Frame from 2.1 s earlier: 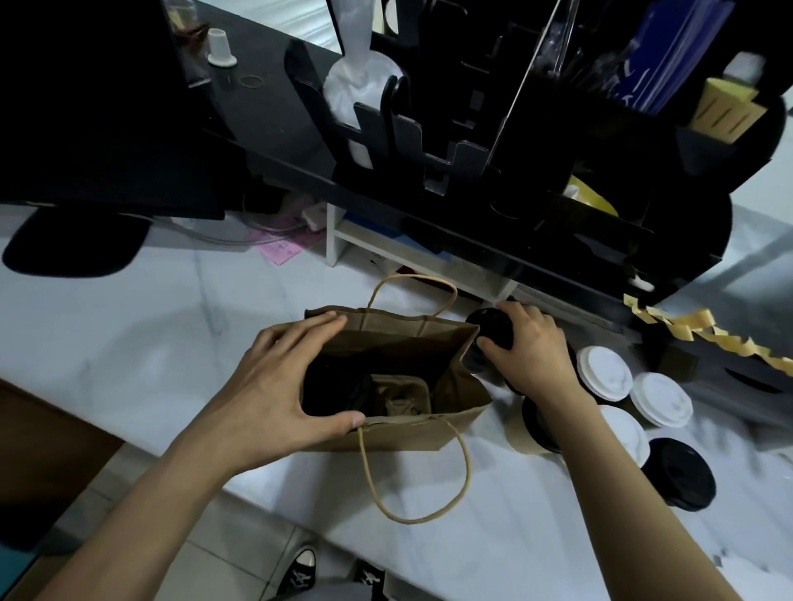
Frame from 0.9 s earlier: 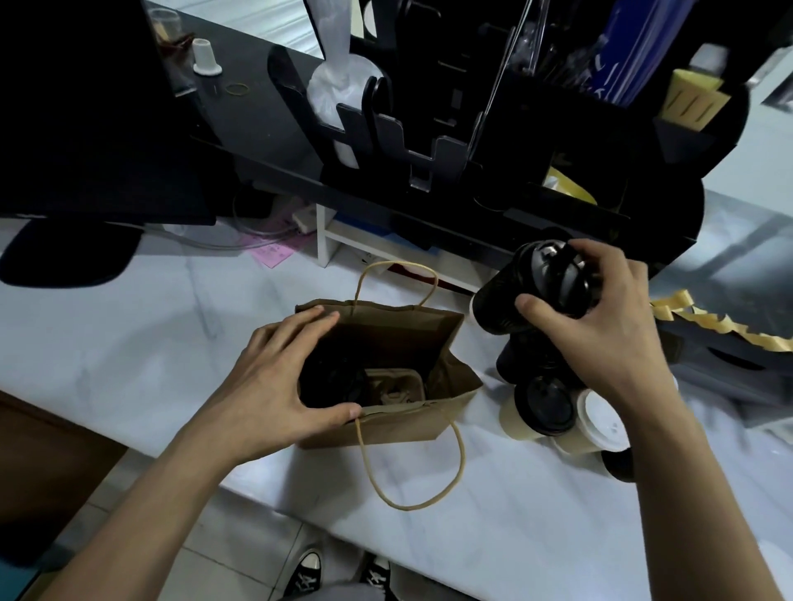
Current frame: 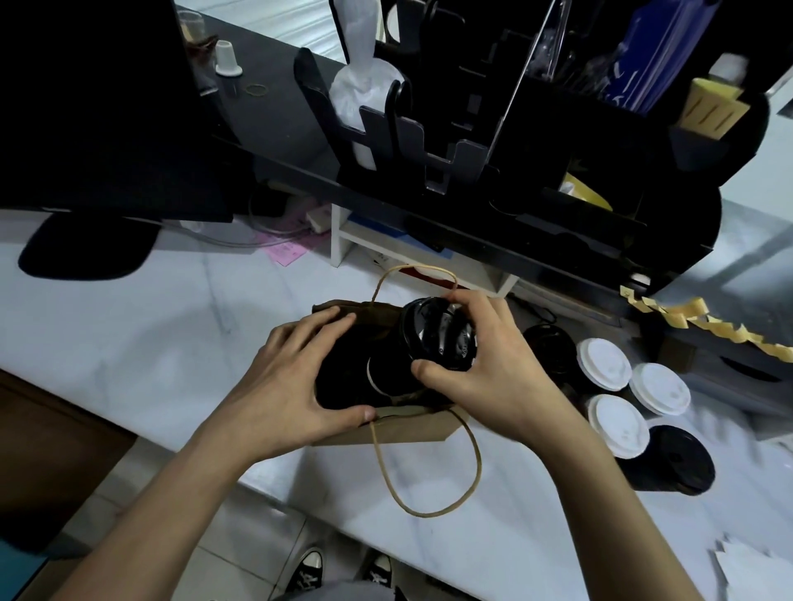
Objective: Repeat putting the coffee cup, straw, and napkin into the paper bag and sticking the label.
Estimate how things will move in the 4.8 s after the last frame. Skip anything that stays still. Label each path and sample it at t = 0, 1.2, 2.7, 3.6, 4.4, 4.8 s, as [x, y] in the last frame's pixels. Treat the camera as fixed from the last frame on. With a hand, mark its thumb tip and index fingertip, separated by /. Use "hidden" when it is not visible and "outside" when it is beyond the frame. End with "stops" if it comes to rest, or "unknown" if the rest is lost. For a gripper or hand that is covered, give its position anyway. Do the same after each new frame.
brown paper bag: [394, 387] [393, 383] [441, 402] [484, 421] stops
black lidded coffee cup: [421, 347] [393, 375] [458, 402] hidden hidden hidden
left hand: [372, 415]/[353, 307] [373, 424]/[353, 314] [407, 441]/[407, 332] [451, 374]/[466, 294] [684, 162]/[729, 46] [703, 70]/outside
right hand: [413, 364]/[441, 290] [419, 388]/[406, 325] [505, 397]/[498, 362] [588, 373]/[580, 349] [765, 125]/[750, 106] [735, 30]/[727, 30]

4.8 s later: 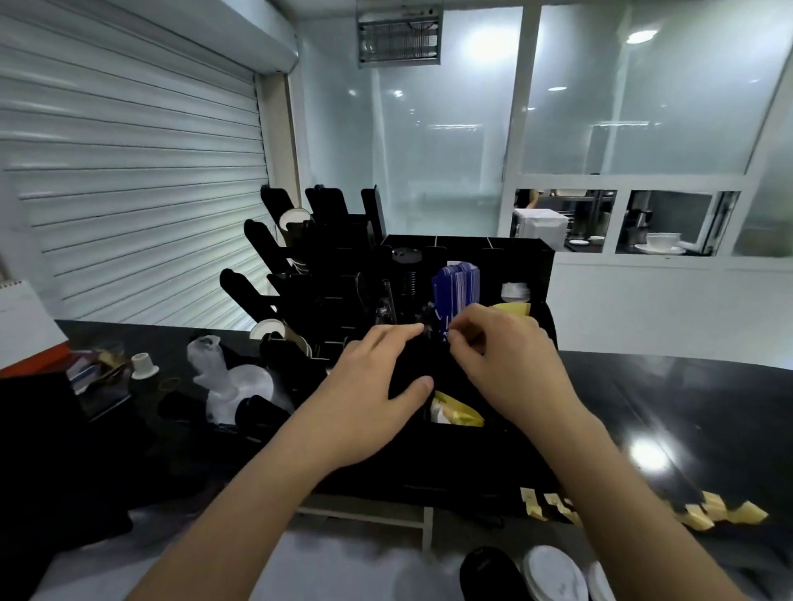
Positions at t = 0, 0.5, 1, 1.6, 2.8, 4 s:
wrapped dark straw: hidden hidden hidden [419, 311] [390, 313] [350, 497]
left hand: [430, 373]/[424, 318] [420, 371]/[410, 331] [414, 374]/[404, 336] [407, 371]/[398, 332] [373, 354]/[374, 315] [352, 536]/[360, 523]
right hand: [452, 330]/[450, 328] [427, 327]/[428, 318] [426, 321]/[425, 318] [423, 298]/[420, 291] [409, 279]/[410, 253] [356, 477]/[358, 464]

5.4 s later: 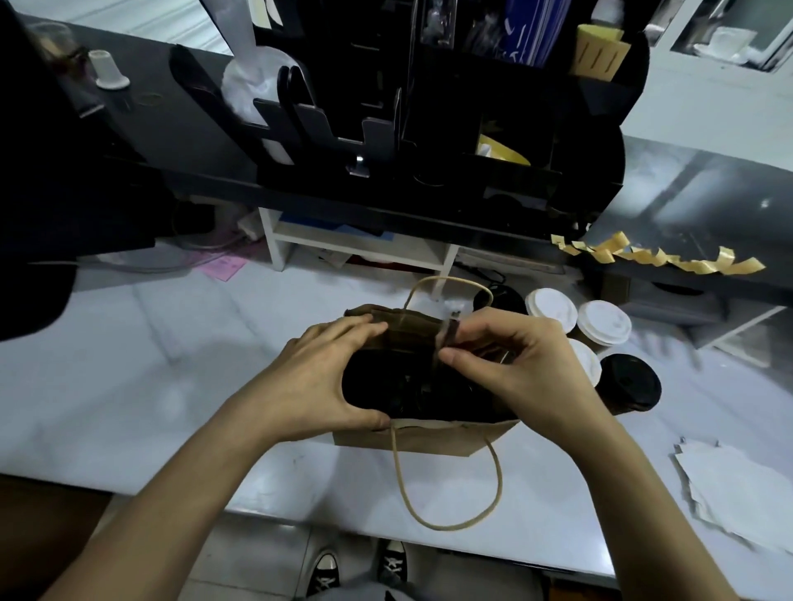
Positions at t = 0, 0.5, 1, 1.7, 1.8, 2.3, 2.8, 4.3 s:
brown paper bag: [419, 389] [420, 385] [418, 385] [416, 387] [415, 388] [433, 404] [437, 410] [437, 410]
wrapped dark straw: [439, 353] [392, 396] [389, 401] hidden hidden hidden hidden hidden
left hand: [392, 423]/[390, 316] [388, 428]/[388, 309] [385, 426]/[386, 309] [388, 427]/[393, 314] [389, 428]/[395, 315] [408, 423]/[417, 329] [437, 378]/[451, 317] outside
right hand: [445, 358]/[442, 345] [418, 410]/[402, 397] [417, 414]/[398, 401] [440, 362]/[428, 351] [463, 365]/[454, 352] [520, 408]/[517, 369] [546, 402]/[542, 360] outside

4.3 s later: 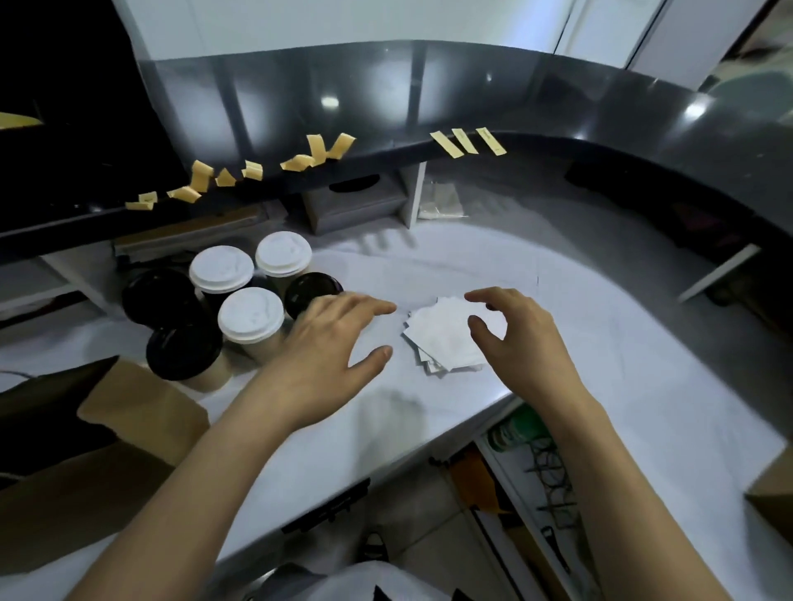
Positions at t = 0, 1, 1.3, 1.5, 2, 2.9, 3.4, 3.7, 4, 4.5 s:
brown paper bag: [87, 459] [87, 459] [87, 459] [87, 459] [87, 459] [87, 459] [87, 459] [87, 459] [81, 462] [48, 468]
white paper napkin: [451, 331] [449, 315] [441, 304] [434, 313] [396, 332] [297, 311] [181, 339] [141, 339] [8, 362] outside
left hand: [389, 345]/[394, 301] [393, 341]/[398, 311] [387, 338]/[393, 307] [390, 336]/[394, 295] [375, 333]/[374, 316] [132, 352]/[133, 288] outside outside outside outside
right hand: [476, 319]/[467, 296] [462, 334]/[453, 338] [458, 305]/[452, 311] [448, 294]/[445, 308] [411, 296]/[410, 308] [306, 275]/[308, 267] [205, 310]/[206, 298] [170, 307]/[176, 299] [88, 326]/[86, 327] outside

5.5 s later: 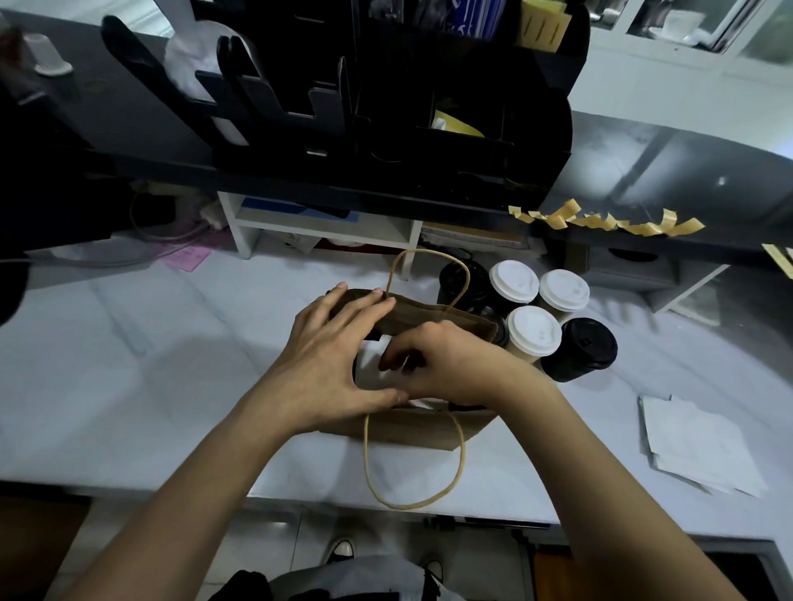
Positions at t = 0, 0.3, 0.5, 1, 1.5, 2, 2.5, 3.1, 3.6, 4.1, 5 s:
brown paper bag: [406, 382] [407, 379] [408, 380] [404, 382] [403, 381] [413, 395] [431, 405] [440, 410] [444, 403] [449, 413] [464, 416]
white paper napkin: [379, 366] [409, 361] [409, 361] [409, 361] [409, 361] [409, 361] [409, 361] [409, 361] [409, 361] [409, 361] hidden
left hand: [406, 391]/[394, 292] [390, 352]/[396, 304] [363, 330]/[377, 295] [339, 349]/[343, 344] [336, 374]/[345, 345] [355, 373]/[363, 324] [377, 375]/[381, 358] [370, 439]/[355, 379] [372, 417]/[383, 401] [386, 401]/[374, 309] [396, 383]/[410, 373]
right hand: [392, 384]/[383, 366] [453, 322]/[446, 324] [498, 319]/[493, 328] [491, 335]/[466, 361] [460, 391]/[462, 365] [486, 379]/[491, 367] [504, 385]/[513, 376] [501, 396]/[530, 371] [486, 403]/[515, 374] [514, 392]/[524, 389] [551, 339]/[554, 347]

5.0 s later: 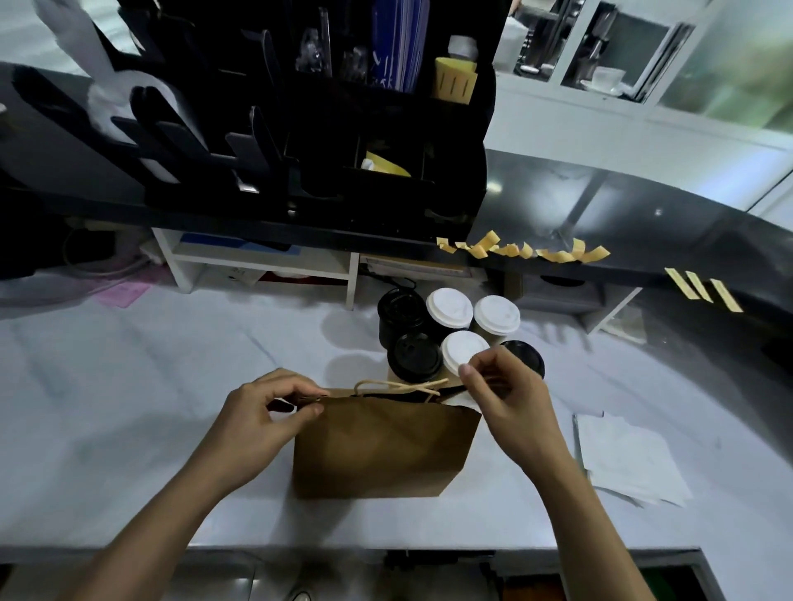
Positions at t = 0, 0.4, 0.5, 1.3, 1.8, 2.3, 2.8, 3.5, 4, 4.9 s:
brown paper bag: [382, 441] [379, 436] [378, 435] [381, 430] [379, 432] [372, 431] [370, 432] [332, 461] [376, 434] [364, 438]
yellow sticker label: [444, 244] [444, 244] [444, 244] [443, 245] [442, 243] [447, 210] [432, 215] [289, 379] [293, 418] [313, 405]
left hand: [317, 411]/[328, 401] [311, 408]/[324, 395] [309, 409]/[322, 394] [310, 406]/[323, 392] [309, 408]/[321, 392] [308, 406]/[318, 393] [306, 406]/[317, 391] [306, 413]/[316, 408] [300, 420]/[299, 414] [293, 417]/[289, 396]
right hand: [463, 361]/[465, 368] [459, 259]/[436, 279] [455, 248]/[429, 271] [438, 258]/[425, 255] [439, 250]/[431, 250] [437, 228]/[429, 226] [433, 232]/[428, 231] [302, 392]/[330, 407] [300, 423]/[317, 455] [310, 403]/[328, 428]

